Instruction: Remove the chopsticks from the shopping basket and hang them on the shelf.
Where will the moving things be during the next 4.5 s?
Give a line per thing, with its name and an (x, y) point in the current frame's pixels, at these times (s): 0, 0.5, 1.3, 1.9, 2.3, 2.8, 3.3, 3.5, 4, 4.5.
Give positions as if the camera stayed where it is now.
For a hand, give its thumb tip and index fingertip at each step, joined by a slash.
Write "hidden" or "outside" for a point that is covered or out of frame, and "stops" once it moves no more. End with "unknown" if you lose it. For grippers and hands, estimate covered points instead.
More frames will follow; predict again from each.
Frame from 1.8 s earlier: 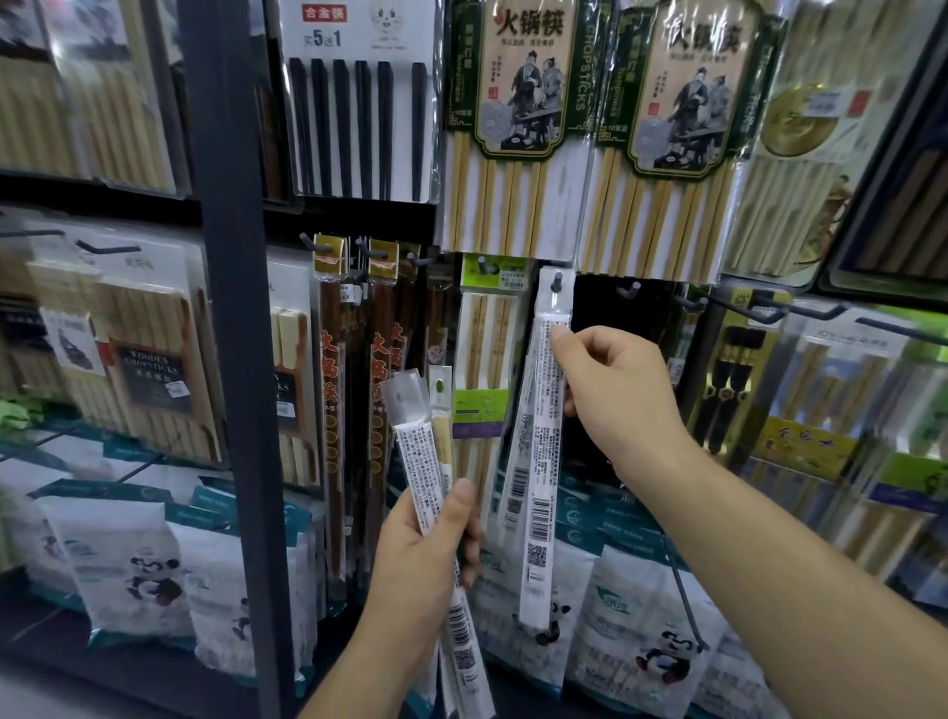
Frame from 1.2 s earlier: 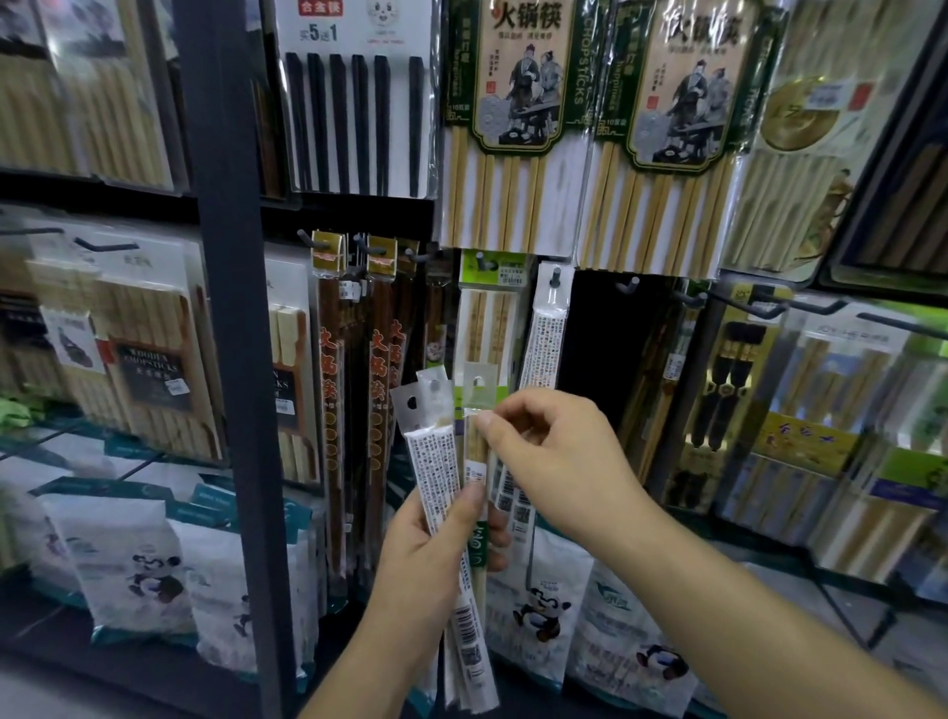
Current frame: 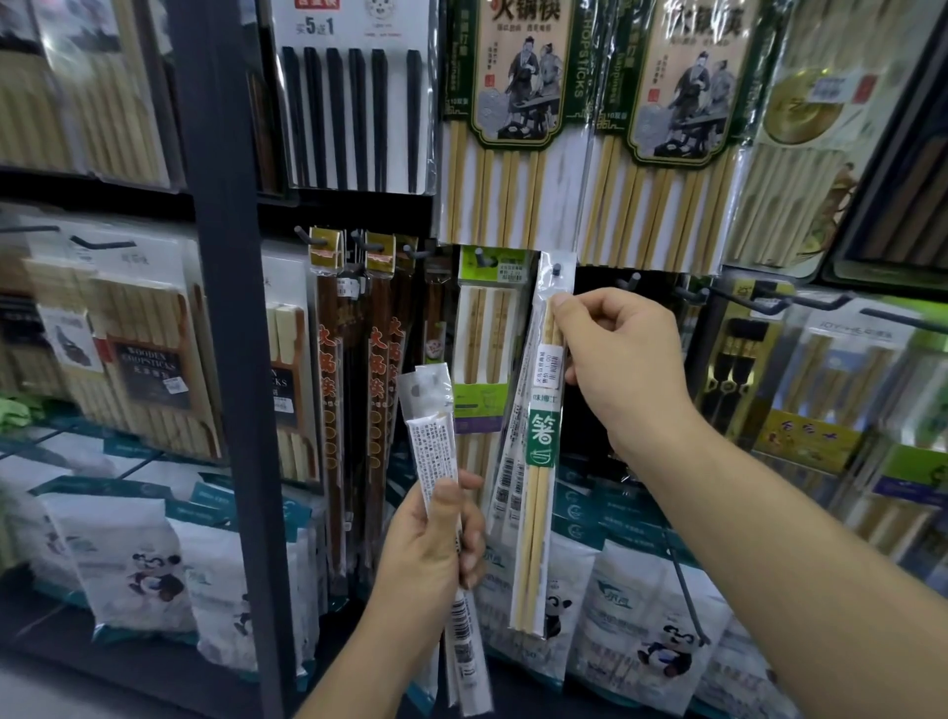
bunch of wrapped bamboo chopsticks: (449, 537) (449, 536) (441, 549) (439, 525) (447, 511) (445, 522) (453, 530) (454, 529) (452, 526) (525, 443)
clear chopstick packet with green label: (542, 442) (546, 389) hidden hidden hidden hidden hidden hidden hidden hidden
clear chopstick packet with green label: hidden (457, 536) (522, 440) (532, 431) (535, 410) hidden hidden hidden hidden hidden
clear chopstick packet with green label: hidden hidden hidden (444, 529) (464, 522) (528, 452) (542, 445) (543, 445) (533, 402) hidden
left hand: (451, 474)/(483, 485) (460, 472)/(475, 499) (427, 476)/(458, 510) (445, 468)/(469, 484) (472, 488)/(470, 490) (443, 469)/(470, 477) (452, 476)/(490, 479) (454, 476)/(492, 479) (452, 472)/(483, 455) (537, 403)/(554, 393)
right hand: (559, 290)/(551, 325) (522, 379)/(534, 404) (553, 303)/(551, 337) (547, 318)/(552, 354) (503, 373)/(517, 397) (550, 310)/(544, 341) (555, 295)/(550, 337) (556, 294)/(562, 345) (544, 327)/(565, 379) (564, 290)/(555, 325)

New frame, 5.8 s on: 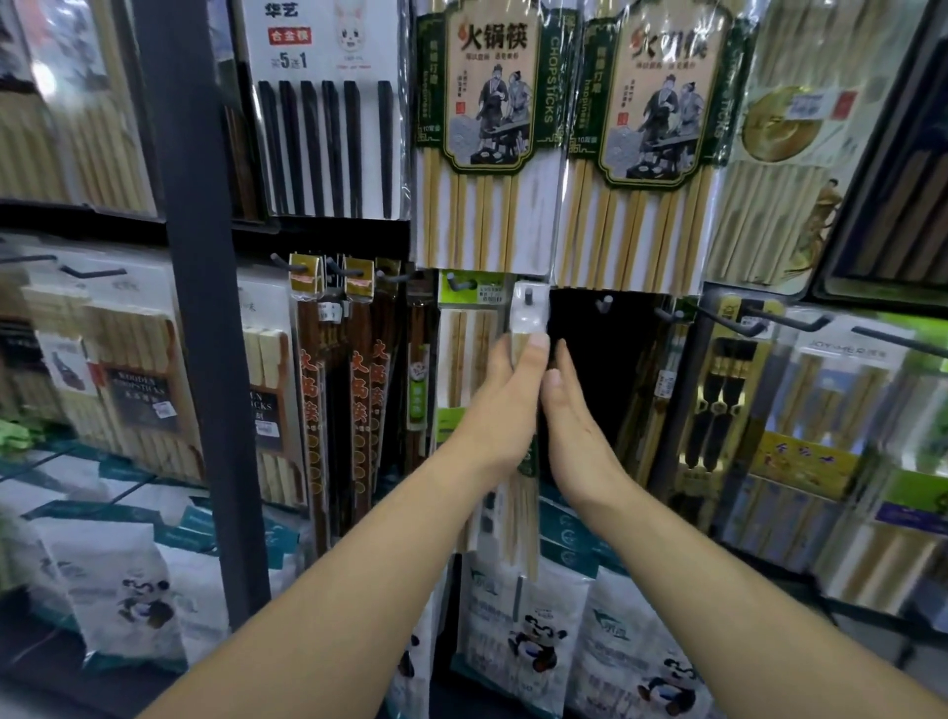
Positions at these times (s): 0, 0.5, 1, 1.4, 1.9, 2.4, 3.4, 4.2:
bunch of wrapped bamboo chopsticks: (523, 437) (533, 411) (526, 413) (522, 399) hidden hidden hidden hidden
left hand: (540, 330)/(522, 321) (549, 319)/(531, 330) (563, 349)/(517, 357) (538, 547)/(499, 531) outside outside outside outside
right hand: (547, 370)/(559, 335) (549, 353)/(542, 332) (543, 374)/(542, 358) (556, 573)/(550, 540) outside outside outside outside

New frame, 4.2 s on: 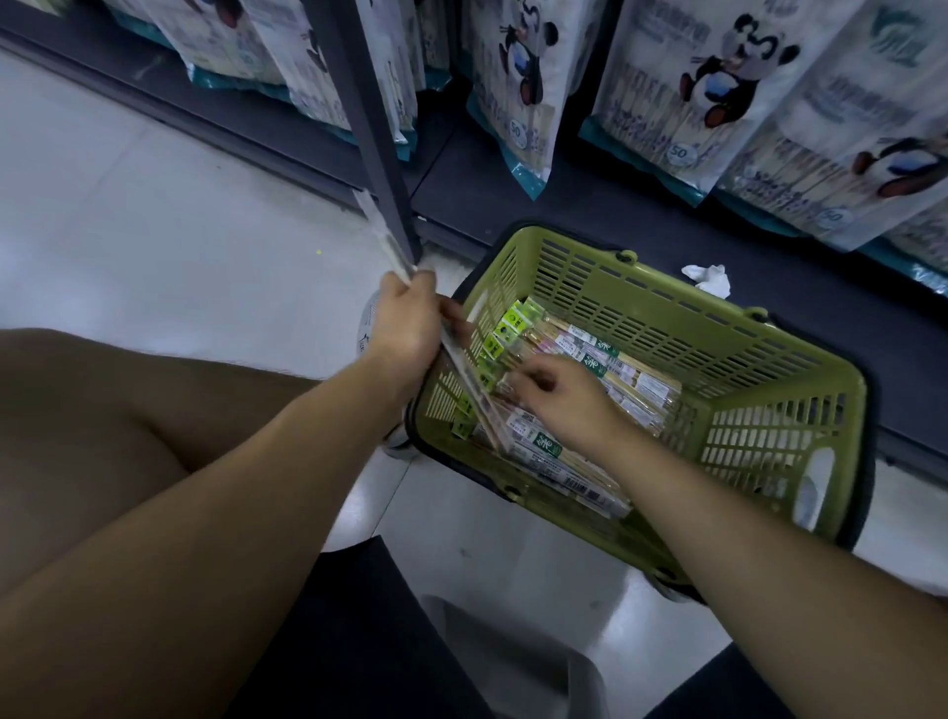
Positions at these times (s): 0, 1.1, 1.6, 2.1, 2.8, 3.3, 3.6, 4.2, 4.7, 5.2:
bunch of wrapped bamboo chopsticks: (437, 326) (421, 343) (423, 343) (424, 343) (424, 343) (456, 348) (441, 338) (444, 350) (448, 350) (454, 336)
left hand: (423, 267)/(428, 283) (451, 293)/(438, 306) (452, 296)/(444, 307) (453, 296)/(447, 313) (454, 296)/(447, 312) (526, 303)/(491, 312) (446, 277)/(448, 292) (476, 290)/(458, 312) (479, 289)/(465, 310) (494, 280)/(481, 298)
right hand: (510, 378)/(507, 385) (533, 468)/(536, 453) (533, 475)/(537, 474) (549, 411)/(554, 401) (568, 395)/(579, 379) (506, 335)/(507, 308) (498, 343)/(495, 321) (555, 435)/(548, 397) (545, 397)/(549, 404) (496, 320)/(497, 322)

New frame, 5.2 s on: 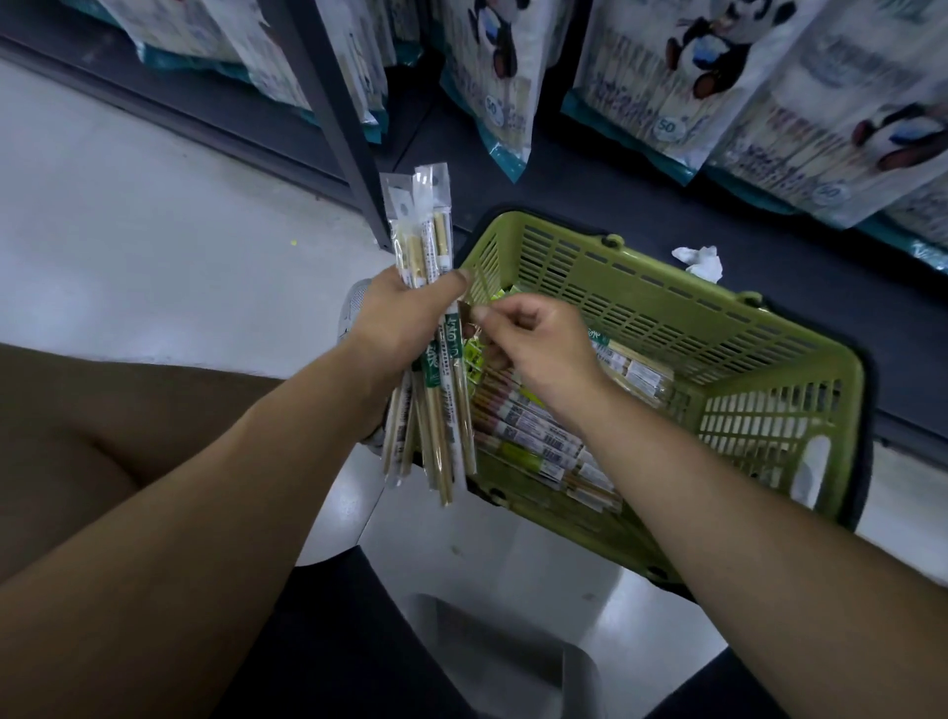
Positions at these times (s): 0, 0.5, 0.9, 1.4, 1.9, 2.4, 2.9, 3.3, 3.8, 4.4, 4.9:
bunch of wrapped bamboo chopsticks: (430, 334) (424, 337) (430, 335) (431, 335) (432, 327) (519, 231) hidden hidden hidden hidden hidden
clear chopstick packet with green label: hidden hidden hidden (586, 346) (568, 310) (580, 242) hidden hidden hidden hidden hidden
left hand: (469, 272)/(458, 291) (460, 271)/(445, 294) (464, 270)/(449, 288) (466, 268)/(452, 286) (472, 251)/(452, 279) (600, 151)/(583, 136) unknown
right hand: (475, 314)/(475, 318) (581, 357)/(586, 342) (597, 352)/(597, 342) (592, 357)/(595, 339) (567, 323)/(565, 313) (587, 211)/(594, 201) unknown

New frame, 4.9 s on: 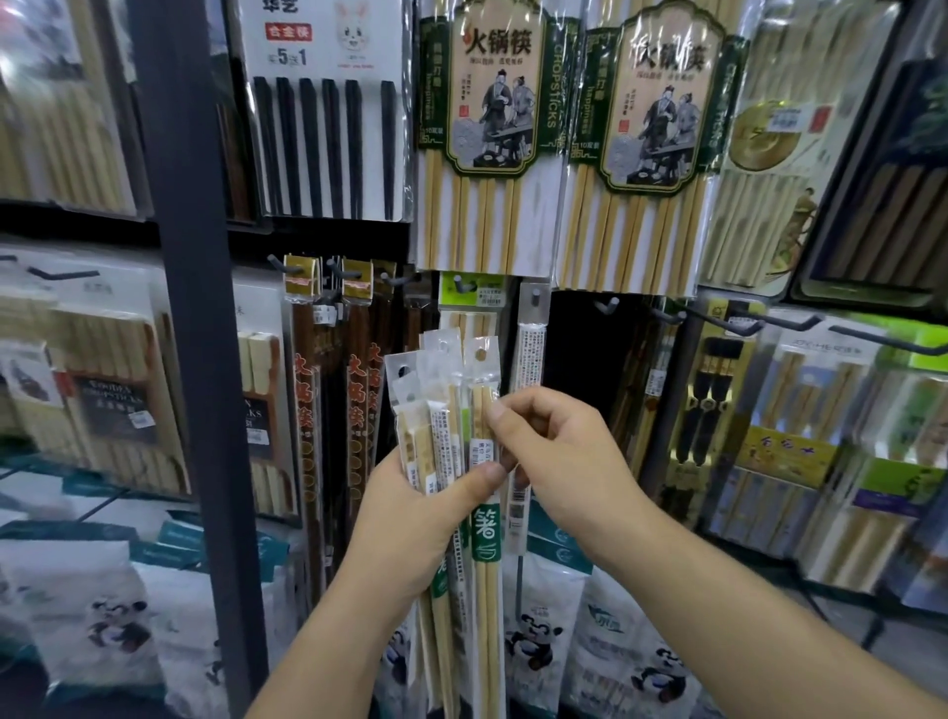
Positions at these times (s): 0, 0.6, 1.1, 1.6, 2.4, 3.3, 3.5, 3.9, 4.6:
bunch of wrapped bamboo chopsticks: (449, 526) (432, 535) (440, 535) (454, 538) (428, 544) (439, 545) (448, 546) (422, 538) (441, 548)
clear chopstick packet with green label: (486, 526) (511, 460) (520, 457) (519, 400) hidden hidden hidden hidden hidden
clear chopstick packet with green label: hidden hidden hidden (479, 532) (534, 452) (513, 417) (513, 417) hidden hidden
clear chopstick packet with green label: hidden hidden hidden hidden hidden (472, 517) (482, 518) (517, 446) (521, 466)
left hand: (500, 466)/(489, 425) (479, 460)/(473, 467) (483, 469)/(479, 468) (493, 477)/(492, 457) (458, 481)/(462, 473) (487, 477)/(486, 450) (498, 477)/(494, 432) (452, 464)/(451, 474) (466, 449)/(480, 464)
right hand: (490, 402)/(484, 428) (529, 339)/(526, 357) (533, 344)/(527, 365) (496, 418)/(498, 413) (532, 341)/(529, 352) (510, 382)/(508, 407) (475, 430)/(492, 456) (531, 358)/(533, 387) (533, 330)/(534, 374)

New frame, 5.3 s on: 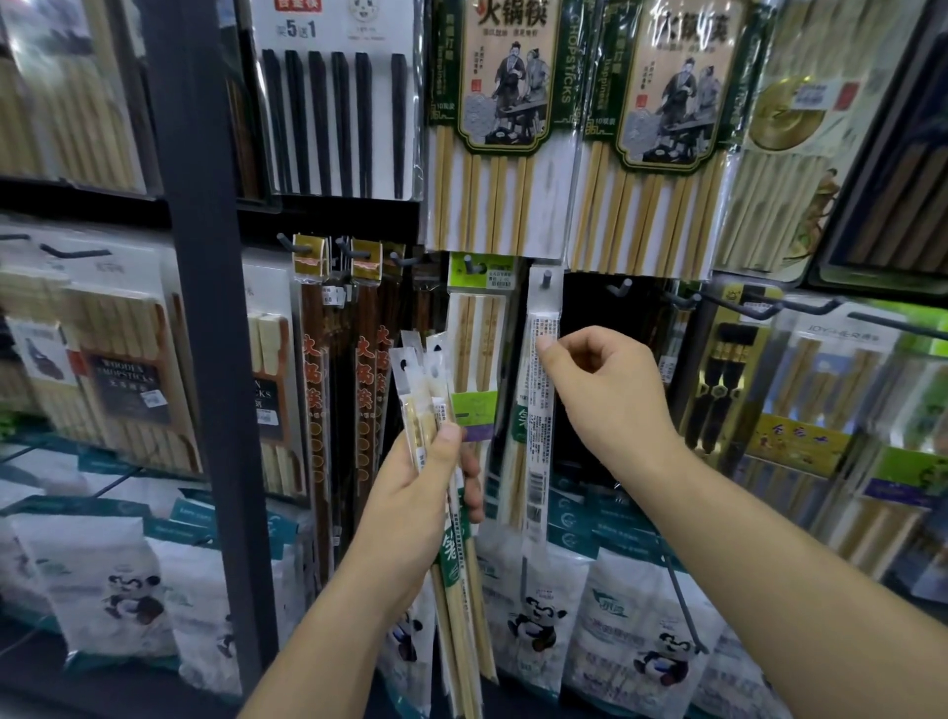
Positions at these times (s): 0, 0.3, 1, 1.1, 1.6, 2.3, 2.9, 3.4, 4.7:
clear chopstick packet with green label: (539, 408) (529, 377) (529, 377) (529, 377) hidden hidden hidden hidden hidden
clear chopstick packet with green label: hidden hidden (516, 509) (519, 489) (528, 446) (528, 429) (531, 381) hidden hidden
clear chopstick packet with green label: hidden hidden (482, 539) (476, 528) (465, 520) (472, 516) (494, 526) (529, 451) (531, 394)
left hand: (453, 421)/(480, 443) (481, 436)/(495, 418) (490, 447)/(502, 421) (475, 443)/(489, 423) (458, 442)/(480, 446) (473, 437)/(481, 421) (491, 444)/(497, 418) (461, 431)/(478, 446) (460, 431)/(481, 420)
right hand: (545, 334)/(549, 365) (501, 409)/(505, 411) (491, 412)/(496, 410) (507, 395)/(510, 395) (546, 304)/(540, 348) (533, 373)/(550, 384) (486, 412)/(487, 422) (551, 306)/(545, 343) (519, 345)/(523, 350)

